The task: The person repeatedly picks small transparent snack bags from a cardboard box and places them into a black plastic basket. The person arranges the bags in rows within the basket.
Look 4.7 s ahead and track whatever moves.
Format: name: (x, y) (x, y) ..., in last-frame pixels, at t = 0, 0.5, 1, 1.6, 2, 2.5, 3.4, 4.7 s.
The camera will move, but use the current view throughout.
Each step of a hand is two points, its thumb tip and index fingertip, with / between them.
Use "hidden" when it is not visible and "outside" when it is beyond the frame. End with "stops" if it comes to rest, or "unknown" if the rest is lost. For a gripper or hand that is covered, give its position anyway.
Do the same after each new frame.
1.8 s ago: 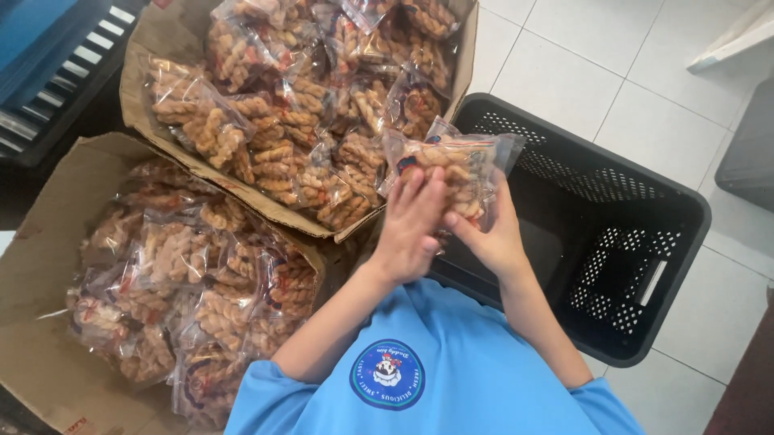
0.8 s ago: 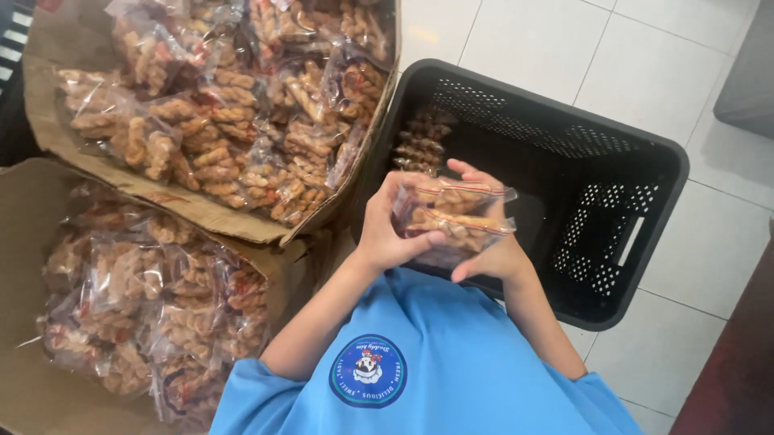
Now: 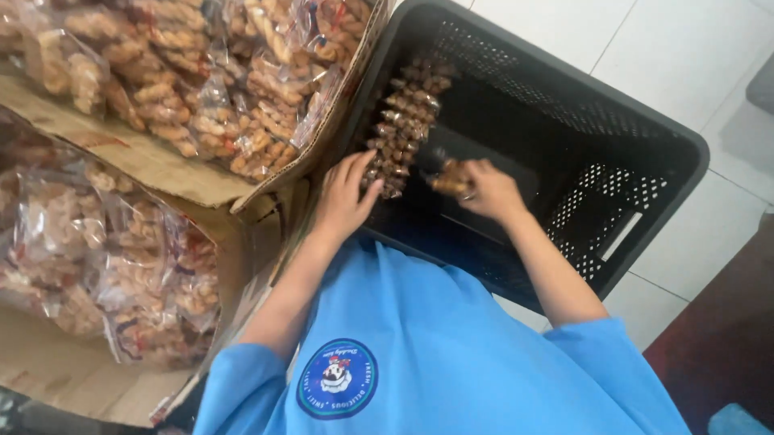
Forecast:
pair of clear snack bags: (450, 179) (402, 190) (415, 198) stops
clear bag of twisted snacks: (163, 109) (163, 109) (163, 109) (163, 109) (143, 112) outside (186, 161) (328, 183)
clear bag of twisted snacks: (218, 135) (218, 135) (218, 135) (218, 135) (194, 120) (125, 84) (260, 217) (325, 216)
left hand: (380, 182)/(374, 152) (373, 192)/(378, 172) (284, 137)/(277, 115) (114, 147)/(123, 90) (169, 151)/(154, 102) (78, 75)/(10, 47) (228, 158)/(216, 145) (374, 212)/(356, 129)
right hand: (462, 201)/(466, 174) (402, 210)/(408, 178) (420, 192)/(414, 177) (182, 116)/(202, 113) (172, 137)/(197, 101) (131, 84)/(167, 75) (309, 256)/(303, 188) (378, 199)/(421, 107)

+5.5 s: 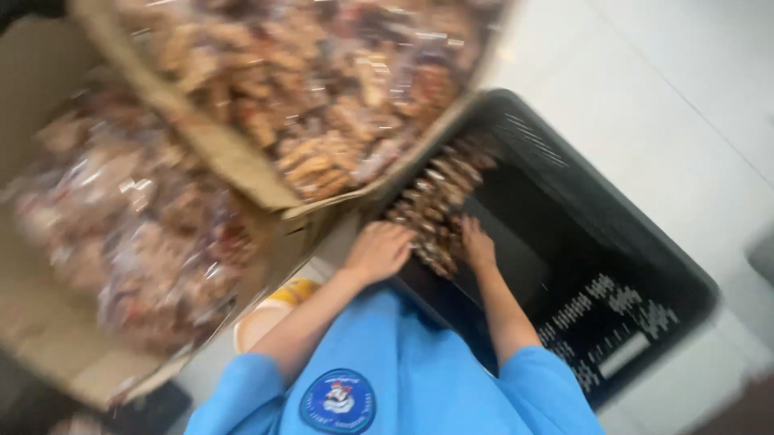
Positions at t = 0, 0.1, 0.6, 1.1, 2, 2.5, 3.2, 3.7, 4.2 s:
clear bag of twisted snacks: (445, 248) (441, 247) (427, 255) (410, 256) hidden hidden hidden hidden hidden
clear bag of twisted snacks: (443, 262) (443, 262) (427, 273) (405, 275) hidden hidden hidden hidden hidden
clear bag of twisted snacks: hidden hidden (246, 83) (232, 56) (155, 45) (235, 69) (273, 125) (287, 133) (257, 116)
clear bag of twisted snacks: hidden hidden hidden (340, 123) (316, 69) (347, 128) (391, 154) (394, 168) (367, 185)
left hand: (410, 248)/(412, 239) (411, 246)/(413, 237) (406, 255)/(413, 245) (220, 59)/(229, 0) outside (239, 90)/(184, 34) (239, 99)/(237, 118) (265, 116)/(255, 119) (211, 105)/(209, 111)
right hand: (459, 243)/(464, 215) (451, 241)/(461, 215) (438, 244)/(454, 219) (419, 191)/(425, 219) (308, 62)/(313, 64) (312, 122)/(322, 116) (371, 164)/(364, 154) (379, 182)/(382, 166) (339, 198)/(357, 175)

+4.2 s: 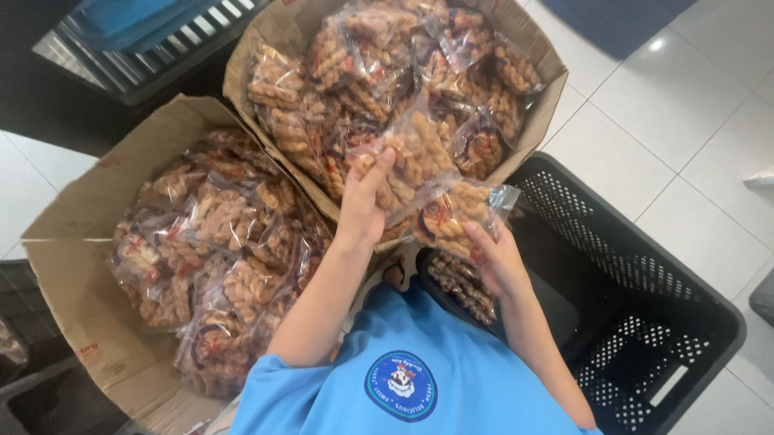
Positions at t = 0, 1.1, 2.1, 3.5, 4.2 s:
clear bag of twisted snacks: (405, 157) (461, 187) (477, 204) (462, 259) (489, 214)
clear bag of twisted snacks: (460, 215) (497, 215) (490, 220) (514, 288) (485, 240)
left hand: (397, 146)/(389, 151) (474, 219)/(469, 219) (463, 229)/(448, 172) (451, 229)/(475, 247) (466, 252)/(453, 181)
right hand: (457, 220)/(464, 203) (496, 232)/(498, 213) (517, 227)/(507, 201) (572, 267)/(523, 264) (478, 280)/(508, 204)

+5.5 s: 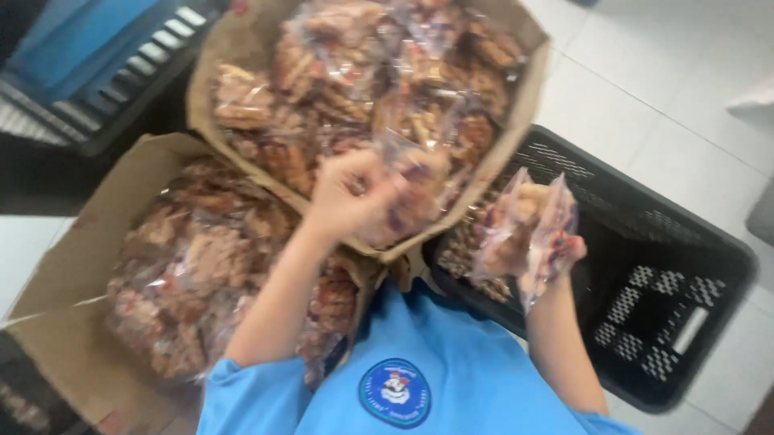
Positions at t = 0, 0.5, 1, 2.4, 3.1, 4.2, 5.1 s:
clear bag of twisted snacks: (508, 224) (662, 214) (528, 222) hidden hidden hidden hidden
clear bag of twisted snacks: (550, 236) (673, 241) (525, 232) hidden hidden hidden hidden
clear bag of twisted snacks: (409, 184) (649, 200) (533, 212) hidden hidden hidden hidden
clear bag of twisted snacks: hidden hidden hidden (325, 51) (501, 175) (576, 254) (567, 263)
left hand: (406, 179)/(384, 192) (585, 201)/(584, 176) (479, 261)/(484, 253) (358, 54)/(342, 11) (475, 142)/(485, 114) (531, 227)/(531, 218) (558, 280)/(544, 239)
right hand: (570, 243)/(531, 233) (685, 258)/(677, 215) (525, 238)/(535, 212) (523, 265)/(531, 250) (502, 187)/(512, 167) (586, 248)/(576, 238) (569, 274)/(568, 248)

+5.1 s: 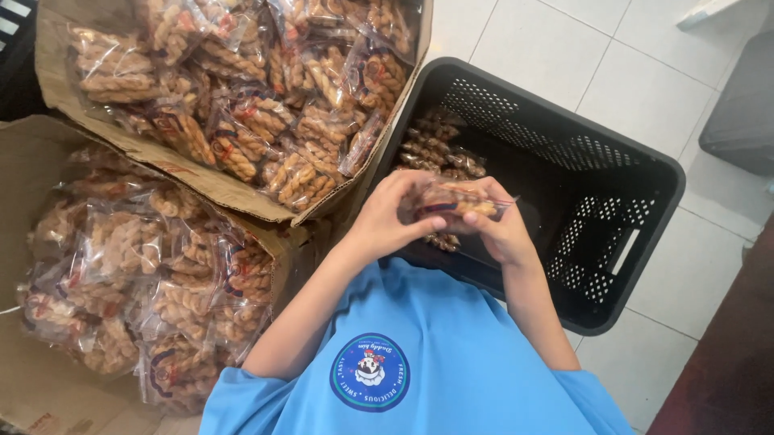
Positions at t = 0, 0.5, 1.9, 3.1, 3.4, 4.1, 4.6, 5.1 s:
clear bag of twisted snacks: (460, 205) (448, 216) (453, 188) (445, 212) (458, 202) (535, 162) (485, 145) (472, 141)
clear bag of twisted snacks: (175, 27) (175, 27) (184, 9) (424, 176) (443, 173) (528, 139) (483, 136) (470, 134)
left hand: (446, 223)/(431, 183) (451, 225)/(441, 200) (183, 25)/(141, 47) (422, 177)/(421, 162) (418, 152)/(442, 163) (510, 191)/(509, 110) (410, 211)/(414, 189) (408, 203)/(412, 189)
right hand: (464, 216)/(466, 190) (455, 215)/(459, 201) (463, 194)/(462, 177) (456, 227)/(439, 212) (465, 196)/(459, 185) (528, 187)/(518, 144) (485, 159)/(498, 129) (466, 157)/(469, 133)

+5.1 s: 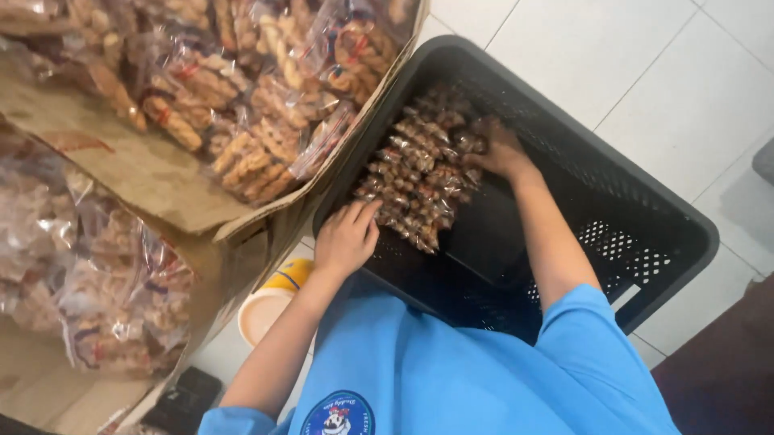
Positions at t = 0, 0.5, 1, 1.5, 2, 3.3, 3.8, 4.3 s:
clear bag of twisted snacks: (476, 130) (484, 136) (494, 136) (494, 136) (494, 136) hidden hidden hidden
clear bag of twisted snacks: hidden hidden hidden hidden hidden (271, 133) (566, 198) (522, 176)
left hand: (372, 221)/(379, 205) (373, 223)/(378, 212) (375, 226)/(380, 220) (375, 225)/(381, 222) (373, 226)/(379, 220) (255, 161)/(256, 96) (473, 160)/(487, 155) (504, 150)/(502, 135)
right hand: (463, 161)/(475, 130) (450, 177)/(461, 153) (428, 245)/(424, 224) (442, 208)/(454, 176) (462, 181)/(476, 150) (239, 212)/(272, 128) (558, 203)/(567, 203) (513, 185)/(527, 185)

